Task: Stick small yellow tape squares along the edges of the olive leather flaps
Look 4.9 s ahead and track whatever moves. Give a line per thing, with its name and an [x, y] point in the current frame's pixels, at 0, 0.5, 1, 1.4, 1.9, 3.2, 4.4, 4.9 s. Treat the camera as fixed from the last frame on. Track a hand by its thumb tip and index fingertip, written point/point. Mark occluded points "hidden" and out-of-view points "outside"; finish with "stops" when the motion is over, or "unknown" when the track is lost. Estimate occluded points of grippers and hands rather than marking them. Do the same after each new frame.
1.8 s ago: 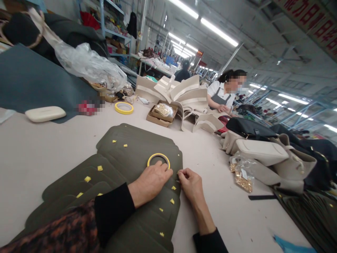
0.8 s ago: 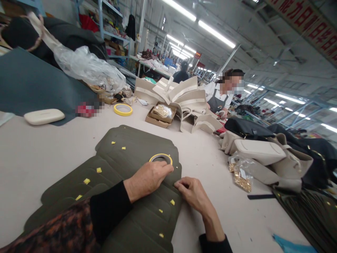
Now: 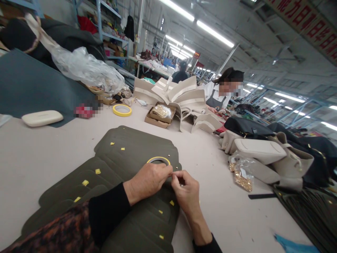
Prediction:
yellow tape roll: [158, 164] [156, 164] [155, 164] [154, 164] [154, 158] [152, 159] [153, 163] [152, 163]
left hand: [167, 174]/[168, 176] [163, 177]/[164, 179] [161, 177]/[164, 179] [165, 176]/[164, 179] [163, 168]/[163, 171] [163, 168]/[164, 170] [160, 175]/[162, 177] [161, 174]/[162, 176]
right hand: [174, 176]/[171, 178] [179, 167]/[178, 172] [179, 166]/[180, 163] [177, 166]/[174, 170] [176, 171]/[174, 171] [172, 170]/[167, 170] [170, 175]/[166, 178] [172, 178]/[168, 180]

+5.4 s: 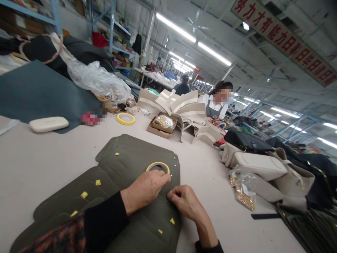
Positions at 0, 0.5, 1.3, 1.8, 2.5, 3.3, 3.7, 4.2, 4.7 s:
left hand: [164, 183]/[166, 186] [166, 184]/[173, 171] [165, 182]/[170, 175] [165, 180]/[166, 184] [158, 185]/[162, 187] [160, 178]/[162, 181] [162, 179]/[163, 181] [163, 181]/[164, 183] [168, 181]/[176, 173]
right hand: [171, 195]/[170, 203] [172, 184]/[167, 184] [172, 183]/[168, 184] [172, 179]/[171, 183] [172, 176]/[169, 179] [171, 184]/[169, 190] [171, 190]/[167, 191] [168, 192]/[166, 195] [180, 181]/[176, 179]

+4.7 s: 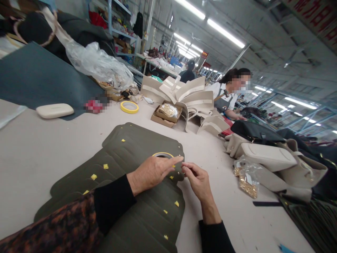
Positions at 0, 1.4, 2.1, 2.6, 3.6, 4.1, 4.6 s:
yellow tape roll: [163, 159] [158, 159] [158, 159] [158, 160] [158, 160] [157, 156] [161, 152]
left hand: [173, 168]/[181, 160] [164, 171]/[166, 174] [164, 172]/[166, 174] [164, 172]/[166, 174] [164, 171]/[166, 174] [165, 166]/[165, 169] [169, 161]/[171, 162]
right hand: [184, 168]/[181, 166] [181, 173]/[180, 177] [182, 177]/[178, 178] [181, 172]/[178, 172] [180, 205]/[175, 210] [188, 168]/[181, 163] [186, 164]/[182, 155]

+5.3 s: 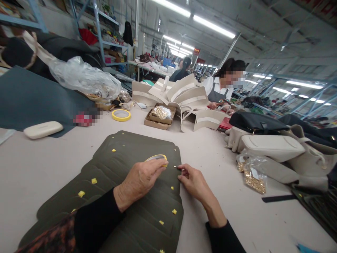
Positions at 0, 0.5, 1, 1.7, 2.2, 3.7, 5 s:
yellow tape roll: [156, 161] [154, 163] [152, 163] [150, 165] [150, 165] [152, 165] [151, 159]
left hand: [163, 170]/[168, 162] [164, 174]/[170, 164] [163, 172]/[163, 177] [158, 177]/[161, 179] [156, 177]/[160, 179] [161, 173]/[163, 177] [157, 171]/[161, 173]
right hand: [181, 176]/[178, 169] [171, 175]/[167, 177] [169, 174]/[167, 177] [174, 168]/[173, 171] [179, 169]/[175, 168] [170, 175]/[166, 178] [178, 169]/[176, 170]

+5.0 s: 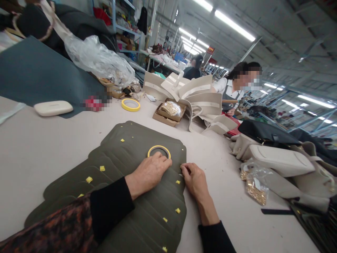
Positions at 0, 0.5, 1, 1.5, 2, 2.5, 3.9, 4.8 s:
yellow tape roll: [159, 154] [163, 158] [164, 160] [161, 161] [159, 160] [159, 159] [163, 158] [163, 158]
left hand: [164, 166]/[167, 169] [169, 168]/[172, 171] [172, 173]/[180, 159] [171, 169]/[170, 173] [166, 173]/[167, 175] [164, 173]/[166, 176] [171, 168]/[177, 166] [172, 168]/[171, 172]
right hand: [184, 168]/[181, 168] [183, 185]/[182, 191] [179, 173]/[174, 172] [179, 173]/[175, 176] [187, 165]/[186, 169] [187, 165]/[187, 160] [182, 170]/[180, 166] [179, 166]/[177, 169]

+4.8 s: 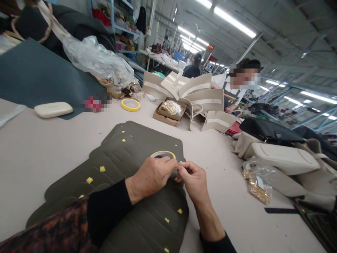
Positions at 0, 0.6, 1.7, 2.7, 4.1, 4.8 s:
left hand: [172, 168]/[172, 172] [167, 168]/[168, 171] [169, 171]/[169, 173] [169, 165]/[170, 168] [170, 165]/[169, 169] [168, 173]/[170, 176]
right hand: [180, 165]/[178, 168] [181, 160]/[180, 164] [181, 162]/[180, 165] [178, 169]/[174, 170] [177, 167]/[175, 173] [183, 178]/[184, 186]

